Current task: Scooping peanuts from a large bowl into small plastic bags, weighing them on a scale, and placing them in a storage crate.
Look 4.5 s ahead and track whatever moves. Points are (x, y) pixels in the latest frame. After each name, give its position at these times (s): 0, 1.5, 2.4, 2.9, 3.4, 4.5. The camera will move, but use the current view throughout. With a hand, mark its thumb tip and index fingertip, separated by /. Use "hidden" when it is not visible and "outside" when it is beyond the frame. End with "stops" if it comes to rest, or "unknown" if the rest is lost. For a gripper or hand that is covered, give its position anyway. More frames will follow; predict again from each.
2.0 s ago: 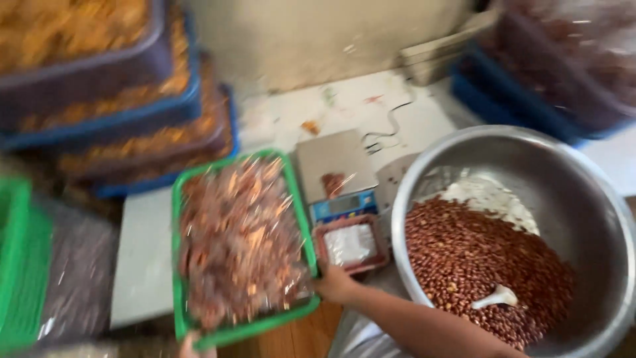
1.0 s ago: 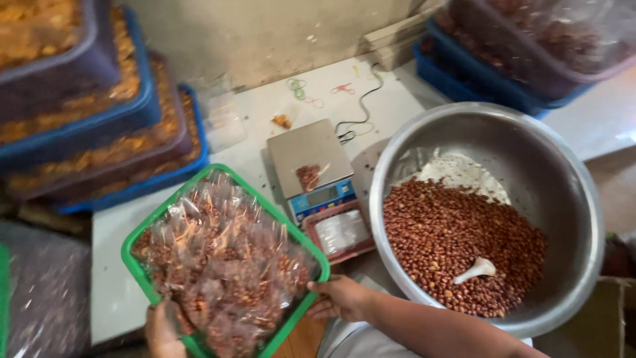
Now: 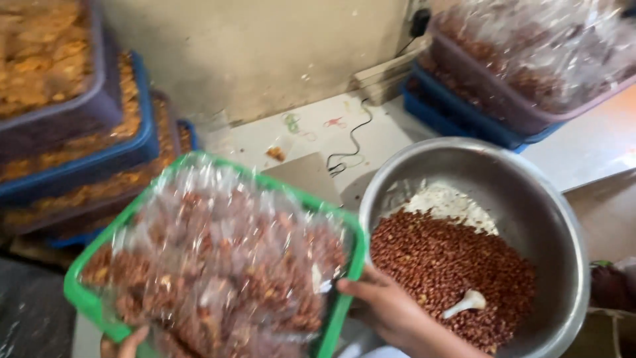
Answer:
green basket filled with bagged peanuts: (219, 264) (566, 14) (559, 13) (556, 12) (551, 16) (551, 16)
left hand: (156, 315)/(140, 295) (453, 68)/(434, 49) (373, 225)/(349, 195) (369, 235)/(345, 204) (370, 246)/(347, 213) (366, 249)/(345, 216)
right hand: (342, 287)/(338, 267) outside outside outside (611, 116)/(608, 117) (577, 132)/(566, 135)

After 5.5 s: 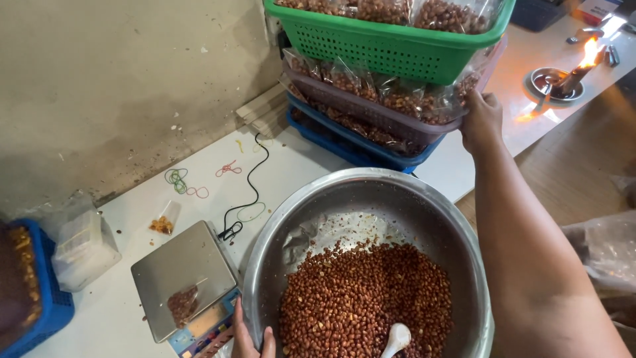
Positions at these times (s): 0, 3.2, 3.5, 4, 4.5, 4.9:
green basket filled with bagged peanuts: (388, 30) (411, 80) (411, 80) (411, 80) hidden hidden
mauve basket of bagged peanuts: (390, 99) (373, 184) stops
white plastic spoon: (396, 340) (396, 340) (396, 340) (396, 340) (396, 340) (430, 310)
right hand: (467, 90)/(472, 98) outside outside outside outside/(426, 341) (436, 316)/(432, 311)

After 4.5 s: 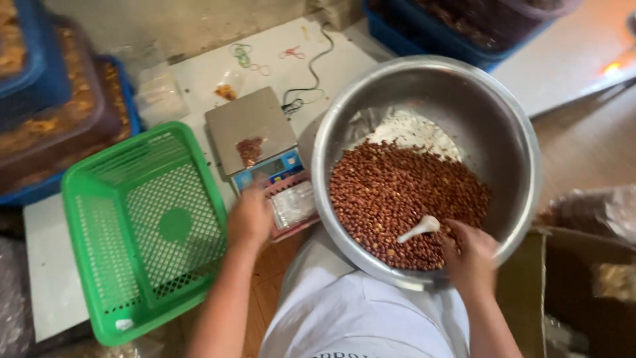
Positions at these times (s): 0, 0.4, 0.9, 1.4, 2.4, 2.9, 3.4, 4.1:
white plastic spoon: (420, 228) (464, 202) (440, 216) (452, 201) (469, 225) (463, 225) (472, 231) (465, 230)
small clear peanut bag: (250, 150) (250, 150) (250, 150) (250, 150) (272, 160) (285, 166) (371, 222) (294, 169)
small clear peanut bag: hidden (289, 202) (296, 189) (386, 206) (256, 126) (187, 163) stops
left hand: (261, 204)/(257, 188) (296, 218)/(292, 202) (300, 174)/(314, 199) (384, 219)/(382, 215) (259, 123)/(262, 117) (262, 158)/(269, 162) (366, 212)/(378, 200) (300, 168)/(307, 167)
right hand: (449, 241)/(456, 220) (470, 205)/(467, 200) (455, 212)/(448, 211) (470, 196)/(462, 195) (487, 231)/(483, 225) (481, 230)/(477, 224) (491, 236)/(487, 231) (482, 234)/(478, 229)

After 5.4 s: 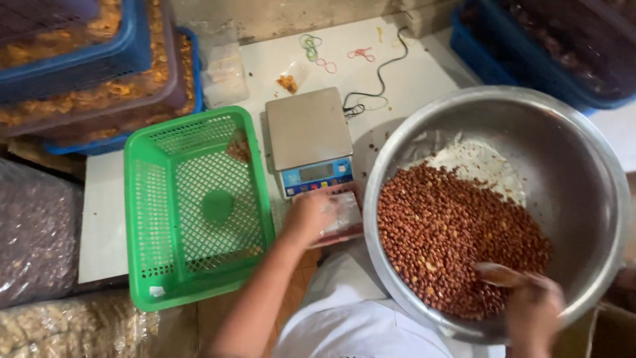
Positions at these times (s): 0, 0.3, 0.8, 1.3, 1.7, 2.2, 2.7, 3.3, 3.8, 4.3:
white plastic spoon: (512, 277) (476, 262) (496, 256) (539, 239) (539, 221) (474, 264) (491, 246) (487, 249) (503, 249) (524, 243)
small clear peanut bag: hidden (338, 209) (360, 192) (457, 244) (462, 242) (340, 139) (331, 134) stops
small clear peanut bag: hidden hidden hidden hidden hidden hidden (327, 203) (374, 210) (404, 225) (433, 247)
left hand: (331, 205)/(335, 198) (336, 226)/(334, 208) (338, 184)/(351, 212) (450, 256)/(446, 252) (453, 258)/(459, 238) (336, 137)/(336, 129) (329, 231)/(336, 215) (381, 201)/(385, 222) (417, 218)/(444, 201) (453, 258)/(449, 254)
right hand: (533, 288)/(528, 284) (495, 260)/(485, 262) (522, 257)/(508, 252) (571, 247)/(555, 239) (552, 245)/(539, 234) (488, 263)/(477, 259) (517, 248)/(503, 242) (516, 250)/(502, 243) (531, 253)/(518, 245) (553, 252)/(539, 242)

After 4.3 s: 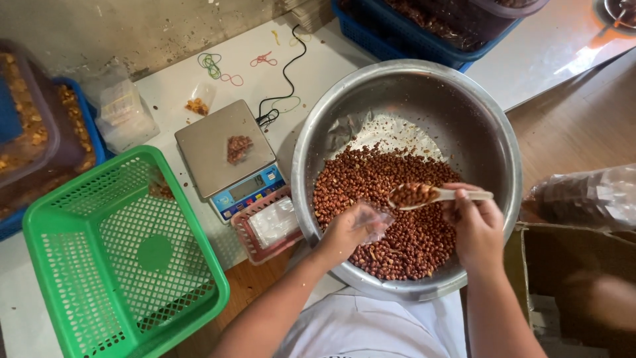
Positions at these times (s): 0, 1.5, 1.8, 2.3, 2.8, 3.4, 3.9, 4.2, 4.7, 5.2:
white plastic spoon: (437, 195) (431, 227) (432, 227) (434, 221) (437, 214) (414, 207) (419, 199) (421, 199) (430, 199) (435, 184)
small clear peanut bag: (238, 148) (177, 158) (159, 191) (150, 197) stops
small clear peanut bag: (373, 223) (222, 140) stops
small clear peanut bag: hidden hidden hidden hidden hidden (285, 211) (281, 215) (284, 203) (338, 203) (386, 211)
left hand: (383, 228)/(380, 225) (158, 156)/(165, 156) (131, 191)/(142, 188) (166, 74)/(166, 66) unknown
right hand: (460, 196)/(448, 191) (436, 223)/(434, 226) (438, 224)/(435, 224) unknown

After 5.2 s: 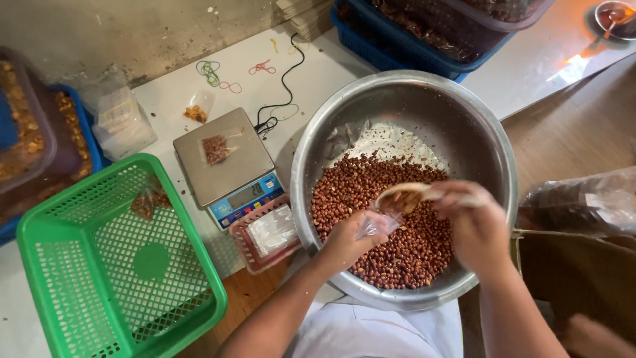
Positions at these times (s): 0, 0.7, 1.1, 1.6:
white plastic spoon: (427, 195) (446, 214) (450, 222) (463, 225)
small clear peanut bag: (217, 149) (219, 150) (286, 167) (366, 228)
small clear peanut bag: (380, 221) (238, 166) (218, 168) (218, 168)
left hand: (387, 243)/(382, 230) (247, 166)/(250, 158) (274, 155)/(255, 141) (362, 223)/(366, 203)
right hand: (448, 199)/(436, 192) (470, 217)/(461, 211) (472, 224)/(464, 218) (485, 229)/(476, 222)

